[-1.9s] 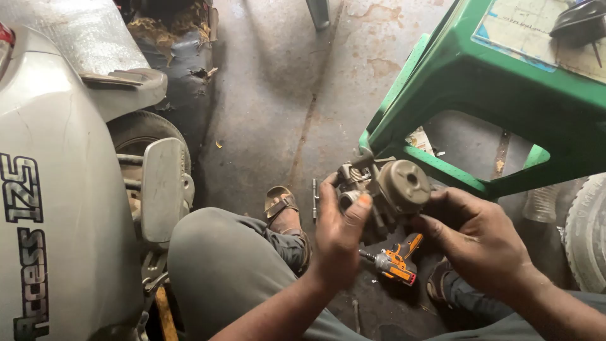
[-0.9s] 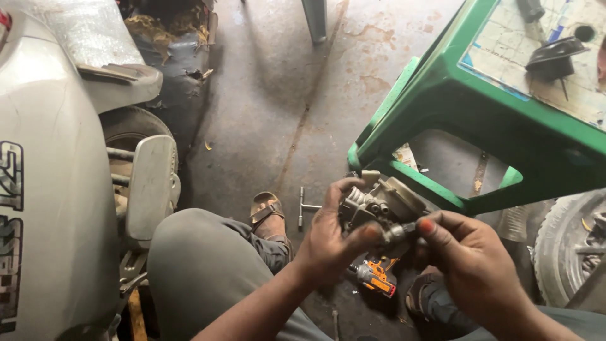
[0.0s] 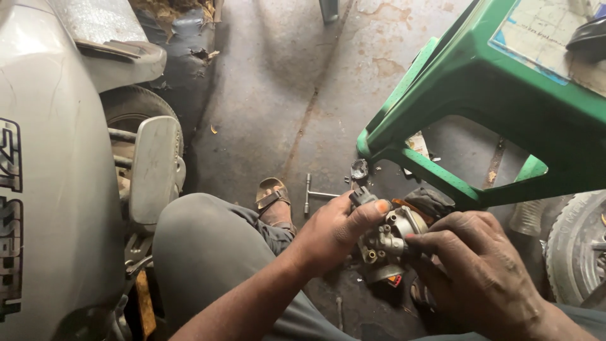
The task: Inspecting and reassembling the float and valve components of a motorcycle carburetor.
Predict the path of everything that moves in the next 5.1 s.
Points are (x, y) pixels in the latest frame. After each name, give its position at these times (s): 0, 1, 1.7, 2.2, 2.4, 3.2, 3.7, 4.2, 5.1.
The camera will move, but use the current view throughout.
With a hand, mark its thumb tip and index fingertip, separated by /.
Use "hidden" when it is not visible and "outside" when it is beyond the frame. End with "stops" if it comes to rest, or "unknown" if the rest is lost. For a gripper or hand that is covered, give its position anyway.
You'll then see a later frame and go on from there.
left hand: (380, 204)/(378, 213) (377, 202)/(379, 216) (384, 211)/(392, 228) (375, 203)/(397, 223) (369, 201)/(388, 224) (376, 206)/(391, 229) stops
right hand: (418, 263)/(415, 239) (409, 262)/(411, 236) (403, 261)/(406, 244) (407, 272)/(407, 244) (410, 270)/(410, 243) (410, 269)/(411, 239) (414, 268)/(404, 237) (400, 268)/(399, 238) (413, 276)/(402, 236)

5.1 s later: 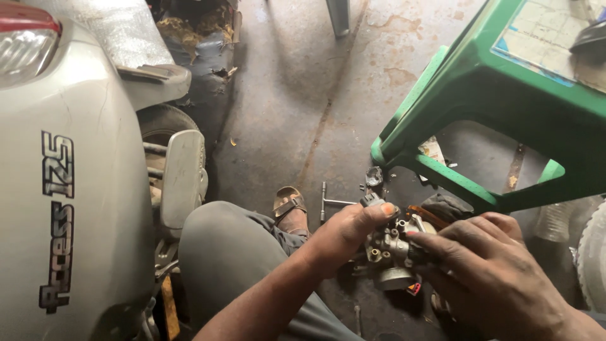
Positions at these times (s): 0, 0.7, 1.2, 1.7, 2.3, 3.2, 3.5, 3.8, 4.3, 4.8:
metal carburetor body: (394, 246) (393, 247) (392, 240) (395, 242) (390, 248) (395, 249) (377, 248) (380, 245) (385, 252) (383, 245)
left hand: (385, 204)/(406, 229) (384, 206)/(408, 221) (381, 202)/(405, 225) (378, 202)/(404, 223) (376, 206)/(398, 227) (384, 209)/(402, 235) (373, 206)/(393, 230) (374, 209)/(388, 228) (386, 221)/(389, 237) (371, 204)/(388, 224)
right hand: (426, 274)/(412, 234) (424, 270)/(421, 245) (419, 262)/(414, 230) (411, 257)/(415, 230) (417, 268)/(417, 234) (419, 263)/(420, 240) (410, 258)/(407, 238) (406, 260)/(409, 241) (410, 254)/(407, 239) (412, 257)/(411, 233)

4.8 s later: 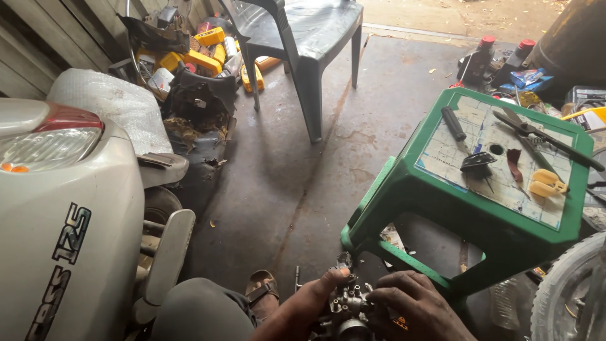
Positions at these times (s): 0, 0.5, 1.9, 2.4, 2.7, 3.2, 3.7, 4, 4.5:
metal carburetor body: (350, 308) (352, 313) (365, 305) (370, 297) (374, 302) (378, 305) (377, 282) stops
left hand: (339, 269)/(355, 290) (345, 276)/(355, 298) (353, 273)/(353, 287) (360, 261)/(364, 276) (366, 263)/(386, 287) (367, 269)/(369, 296) (364, 260)/(360, 267) (348, 256)/(358, 268) (333, 253)/(358, 266)
right hand: (375, 320)/(372, 296) (371, 323)/(372, 304) (384, 323)/(381, 297) (392, 319)/(392, 290) (393, 315)/(393, 287) (391, 318)/(395, 295) (393, 320)/(390, 254) (385, 320)/(389, 252) (385, 323)/(389, 252)

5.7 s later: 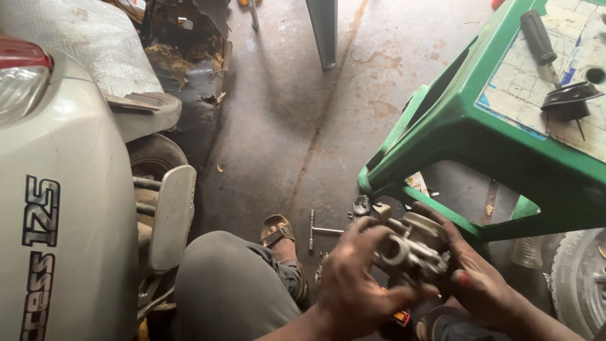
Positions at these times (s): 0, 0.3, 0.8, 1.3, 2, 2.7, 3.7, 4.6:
metal carburetor body: (410, 248) (415, 256) (422, 253) (442, 268) (409, 270) (392, 267) (420, 274) (400, 218)
left hand: (432, 290)/(396, 232) (440, 303)/(401, 242) (389, 261)/(386, 226) (408, 289)/(404, 245) (401, 253)/(406, 241) (382, 260)/(386, 238) (406, 255)/(430, 245) (394, 255)/(398, 187)
right hand: (464, 274)/(416, 209) (455, 267)/(408, 212) (467, 255)/(411, 217) (495, 281)/(426, 214) (436, 252)/(404, 234) (415, 289)/(398, 226) (439, 311)/(439, 218) (431, 203)/(403, 210)

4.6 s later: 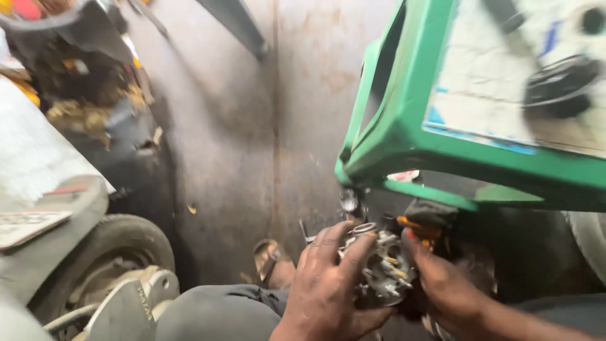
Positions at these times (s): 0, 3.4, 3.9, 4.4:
metal carburetor body: (381, 267) (301, 306) outside outside
left hand: (386, 307)/(368, 231) (291, 315)/(291, 297) outside outside
right hand: (412, 238)/(380, 262) (604, 113)/outside unknown

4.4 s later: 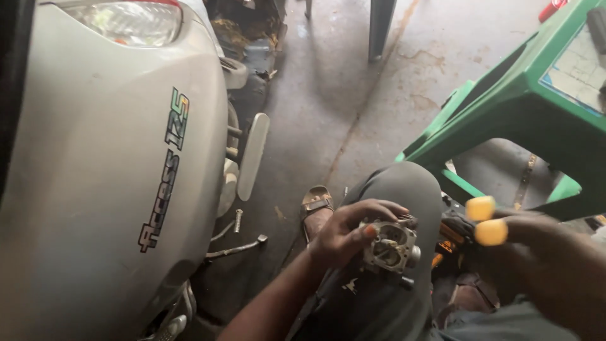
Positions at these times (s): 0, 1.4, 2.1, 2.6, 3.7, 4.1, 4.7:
metal carburetor body: (391, 248) (351, 219) (374, 228) (371, 231) (358, 219) (345, 217) (329, 211)
yellow carburetor float: hidden (387, 209) (380, 220) (376, 229) (352, 211) (337, 214) (323, 209)
left hand: (372, 226)/(392, 218) (352, 192)/(363, 183) (364, 205)/(370, 183) (378, 253)/(375, 198) (356, 225)/(346, 188) (347, 226)/(328, 192) (327, 213)/(314, 190)

